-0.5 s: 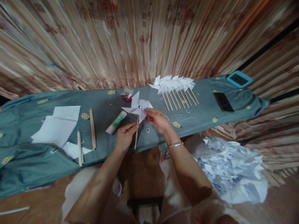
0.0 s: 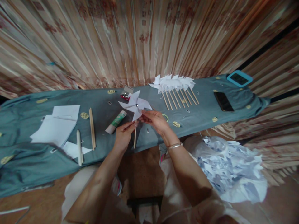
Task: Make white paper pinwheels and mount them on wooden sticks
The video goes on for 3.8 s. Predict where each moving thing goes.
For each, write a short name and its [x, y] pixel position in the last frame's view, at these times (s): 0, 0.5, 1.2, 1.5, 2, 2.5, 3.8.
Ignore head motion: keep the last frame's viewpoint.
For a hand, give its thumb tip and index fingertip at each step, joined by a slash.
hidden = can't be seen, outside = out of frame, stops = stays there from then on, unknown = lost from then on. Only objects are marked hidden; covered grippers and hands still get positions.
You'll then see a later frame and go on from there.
white paper pinwheel on a wooden stick: [136, 108] [138, 110] [147, 113] [147, 112] [146, 113] [146, 113] [143, 113]
left hand: [139, 123]/[137, 122] [140, 124]/[138, 124] [147, 127]/[143, 126] [146, 127]/[143, 126] [146, 128]/[143, 127] [146, 128]/[143, 127] [143, 128]/[141, 127]
right hand: [141, 110]/[141, 116] [154, 102]/[154, 110] [151, 102]/[150, 109] [150, 103]/[151, 110] stops

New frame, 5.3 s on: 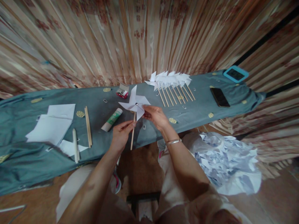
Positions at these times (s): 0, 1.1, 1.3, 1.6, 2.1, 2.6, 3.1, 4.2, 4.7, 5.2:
white paper pinwheel on a wooden stick: [136, 108] [134, 107] [138, 108] [141, 109] [139, 109] [139, 109] [138, 108] [138, 107] [137, 107] [143, 110]
left hand: [138, 122]/[135, 122] [136, 122]/[134, 121] [139, 123]/[137, 123] [141, 125]/[139, 124] [140, 124]/[138, 124] [139, 123]/[137, 123] [140, 123]/[137, 122] [139, 122]/[137, 121] [139, 123]/[137, 122] [143, 126]/[141, 125]
right hand: [140, 104]/[142, 110] [147, 101]/[147, 109] [152, 98]/[152, 103] [147, 100]/[147, 107] [145, 101]/[147, 107] [144, 102]/[147, 107] [144, 103]/[148, 110] [141, 106]/[144, 111] [147, 101]/[147, 106] [149, 99]/[150, 105]

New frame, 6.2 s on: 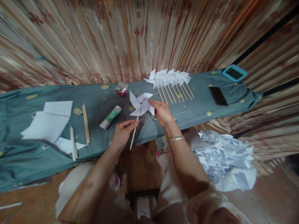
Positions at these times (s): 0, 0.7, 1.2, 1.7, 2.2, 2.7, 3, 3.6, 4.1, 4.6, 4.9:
right hand: [148, 99]/[150, 106] [147, 100]/[149, 107] [145, 101]/[148, 109] [145, 101]/[147, 108] [143, 102]/[145, 110] [151, 99]/[152, 107] [155, 95]/[155, 100] [150, 96]/[152, 103] [149, 96]/[152, 106] [147, 97]/[150, 107] [147, 98]/[150, 106]

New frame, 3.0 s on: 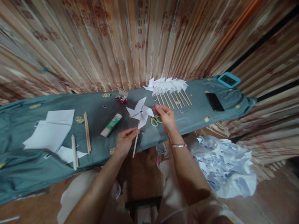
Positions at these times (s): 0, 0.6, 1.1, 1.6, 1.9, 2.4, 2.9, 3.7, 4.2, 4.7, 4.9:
white paper pinwheel on a wooden stick: [141, 114] [143, 114] [142, 112] [142, 112] [141, 112] [140, 110] [139, 108] [127, 100] [148, 85] [149, 87] [149, 88]
left hand: [142, 129]/[139, 129] [144, 128]/[142, 128] [143, 126]/[142, 127] [142, 126]/[141, 126] [143, 125]/[141, 126] [142, 124]/[140, 125] [141, 123]/[141, 123] [133, 115]/[132, 115] [134, 120]/[133, 118] [136, 124]/[136, 122] [135, 124]/[136, 122]
right hand: [155, 104]/[154, 108] [149, 105]/[152, 111] [148, 105]/[152, 114] [147, 106]/[150, 115] [147, 107]/[150, 114] [144, 108]/[147, 114] [143, 108]/[144, 114] [127, 129]/[133, 131] [151, 109]/[152, 113] [156, 104]/[158, 105] [155, 104]/[159, 103]

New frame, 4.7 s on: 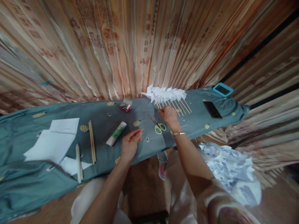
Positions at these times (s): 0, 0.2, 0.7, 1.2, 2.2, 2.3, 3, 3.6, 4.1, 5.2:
white paper pinwheel on a wooden stick: [153, 96] [153, 97] [153, 98] [153, 98] [133, 107] [134, 107] [137, 108] [137, 108] [137, 108] [139, 104]
left hand: [143, 132]/[142, 130] [142, 132]/[142, 130] [143, 133]/[143, 131] [142, 133]/[143, 130] [146, 121]/[146, 122] [146, 121]/[145, 123] [147, 123]/[147, 126] [148, 123]/[147, 127] [148, 123]/[147, 127] [148, 124]/[146, 123]
right hand: [159, 112]/[161, 113] [158, 112]/[161, 111] [158, 113]/[161, 112] [158, 113]/[161, 111] [145, 128]/[146, 131] [147, 123]/[150, 128] [163, 110]/[166, 109] [165, 109]/[168, 108] [166, 109]/[169, 109] [150, 126]/[151, 129]

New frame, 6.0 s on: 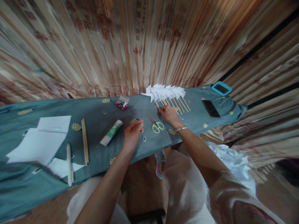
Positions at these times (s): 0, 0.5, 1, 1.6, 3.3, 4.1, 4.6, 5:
left hand: [146, 123]/[143, 122] [147, 124]/[144, 122] [146, 124]/[144, 122] [144, 126]/[142, 124] [53, 148]/[49, 144] [43, 151]/[45, 150] [45, 151]/[42, 151] [40, 153]/[40, 151]
right hand: [160, 111]/[161, 111] [160, 110]/[161, 111] [160, 110]/[162, 110] [161, 110]/[164, 111] [138, 129]/[139, 131] stops

